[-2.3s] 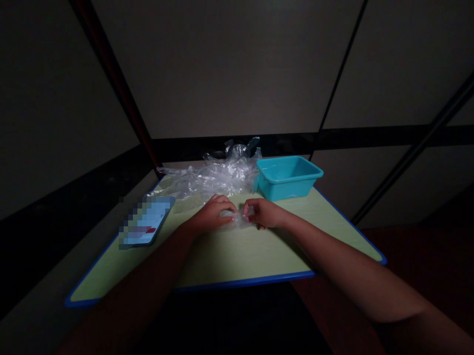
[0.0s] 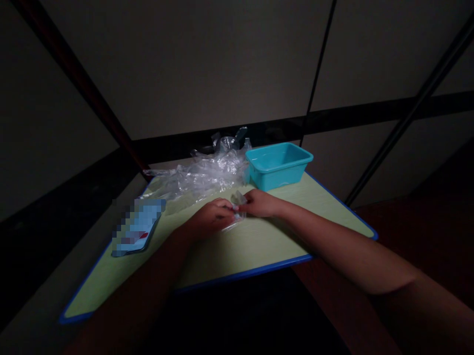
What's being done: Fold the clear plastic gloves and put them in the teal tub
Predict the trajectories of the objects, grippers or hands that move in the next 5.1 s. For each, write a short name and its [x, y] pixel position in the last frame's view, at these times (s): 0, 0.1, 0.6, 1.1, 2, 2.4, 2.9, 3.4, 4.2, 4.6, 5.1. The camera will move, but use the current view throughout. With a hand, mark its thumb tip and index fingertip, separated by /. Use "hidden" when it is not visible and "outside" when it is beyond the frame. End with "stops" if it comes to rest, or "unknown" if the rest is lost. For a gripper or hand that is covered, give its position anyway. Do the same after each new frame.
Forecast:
clear plastic glove: [236, 212] [234, 214] [231, 215] [231, 214] [229, 212] [229, 217] [229, 219] stops
left hand: [236, 217]/[235, 224] [233, 208]/[232, 219] [219, 188]/[223, 210] [212, 182]/[220, 203] [210, 191]/[216, 203] [211, 190]/[216, 204] [219, 206]/[217, 206] [217, 218]/[218, 210] [218, 221]/[220, 210] [219, 220]/[220, 210] [221, 205]/[223, 200]
right hand: [234, 209]/[243, 213] [235, 213]/[244, 212] [235, 214]/[236, 195] [240, 214]/[232, 187] [241, 218]/[225, 197] [242, 219]/[219, 208] [242, 220]/[218, 215] [241, 221]/[217, 215] [242, 222]/[217, 209] [238, 231]/[218, 223] [250, 253]/[222, 229]

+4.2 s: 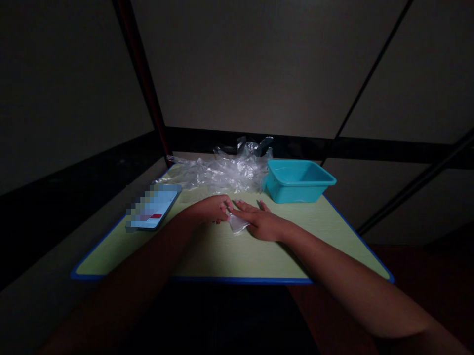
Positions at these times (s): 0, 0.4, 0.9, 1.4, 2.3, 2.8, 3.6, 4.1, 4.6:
left hand: [228, 220]/[232, 210] [229, 220]/[231, 210] [235, 206]/[238, 201] [244, 197]/[254, 204] [238, 189]/[255, 200] [240, 197]/[250, 211] [239, 229]/[245, 212] [234, 235]/[242, 208] [238, 207]/[230, 211]
right hand: [251, 228]/[230, 209] [248, 235]/[230, 223] [255, 260]/[231, 229] [253, 261]/[231, 229] [261, 253]/[241, 230] [260, 252]/[241, 229] [261, 248]/[243, 235] [254, 214]/[250, 216] [254, 215]/[252, 215]

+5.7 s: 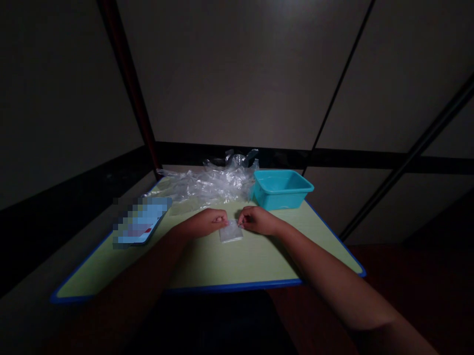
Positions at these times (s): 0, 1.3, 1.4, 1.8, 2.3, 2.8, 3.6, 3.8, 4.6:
left hand: [228, 224]/[223, 227] [231, 231]/[224, 224] [229, 223]/[222, 223] [212, 191]/[215, 204] [204, 184]/[219, 202] [213, 190]/[230, 216] [218, 195]/[230, 218] stops
right hand: [244, 226]/[239, 226] [239, 230]/[237, 222] [239, 234]/[233, 220] [237, 240]/[224, 217] [239, 262]/[221, 241] [243, 205]/[246, 209] [241, 210]/[242, 210] [239, 216]/[242, 217] [243, 227]/[244, 226]

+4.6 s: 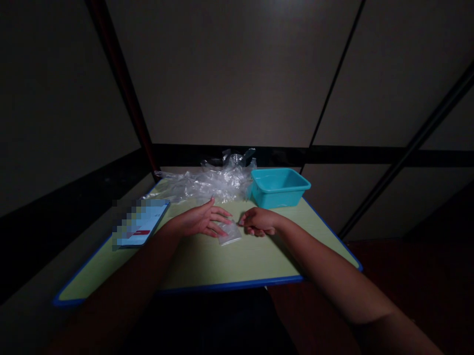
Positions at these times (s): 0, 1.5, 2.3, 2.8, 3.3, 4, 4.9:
clear plastic glove: [230, 233] [228, 230] [228, 226] [229, 222] [230, 218] [230, 209] [231, 209]
left hand: [216, 197]/[231, 217] [233, 219]/[234, 212] [230, 214]/[226, 215] [230, 209]/[225, 210] [232, 214]/[230, 214] [231, 205]/[227, 207] [231, 209]/[226, 208]
right hand: [241, 226]/[242, 225] [237, 229]/[238, 226] [235, 226]/[237, 219] [233, 224]/[236, 214] [234, 220]/[237, 216] [235, 207]/[239, 214] [235, 206]/[231, 211]

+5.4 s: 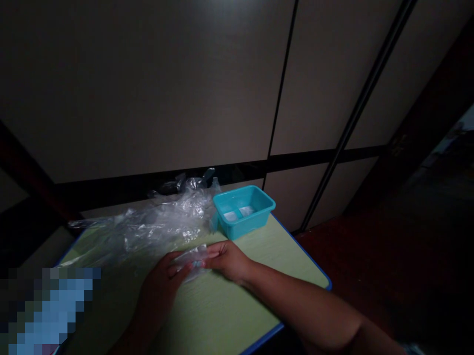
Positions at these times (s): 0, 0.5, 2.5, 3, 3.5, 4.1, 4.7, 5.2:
clear plastic glove: [193, 262] [206, 236] hidden hidden hidden hidden hidden hidden
clear plastic glove: hidden hidden hidden hidden hidden [175, 218] [151, 226] [187, 269]
left hand: [193, 264]/[185, 259] [189, 255]/[189, 257] [185, 256]/[193, 265] [187, 256]/[193, 264] [185, 254]/[193, 265] [193, 268]/[195, 261] [166, 247]/[168, 253] [156, 247]/[168, 248]
right hand: [199, 270]/[194, 261] [213, 235]/[213, 233] unknown

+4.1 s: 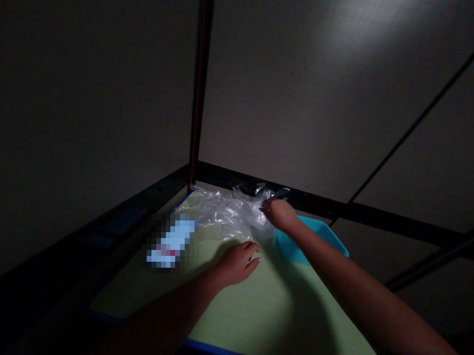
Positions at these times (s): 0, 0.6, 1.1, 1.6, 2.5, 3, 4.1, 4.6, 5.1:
clear plastic glove: [253, 214] [241, 211] [254, 258] [232, 275] [236, 268] [235, 282] [235, 282] [236, 289] [239, 290]
left hand: [257, 260]/[258, 256] [243, 232]/[241, 237] [246, 228]/[246, 233] unknown
right hand: [263, 209]/[264, 209] [244, 198]/[240, 195] [263, 240]/[262, 228] [257, 245]/[258, 234] [262, 237]/[263, 245] [259, 241]/[262, 239] [258, 254]/[262, 249] [259, 252]/[254, 245] [261, 248]/[259, 244]

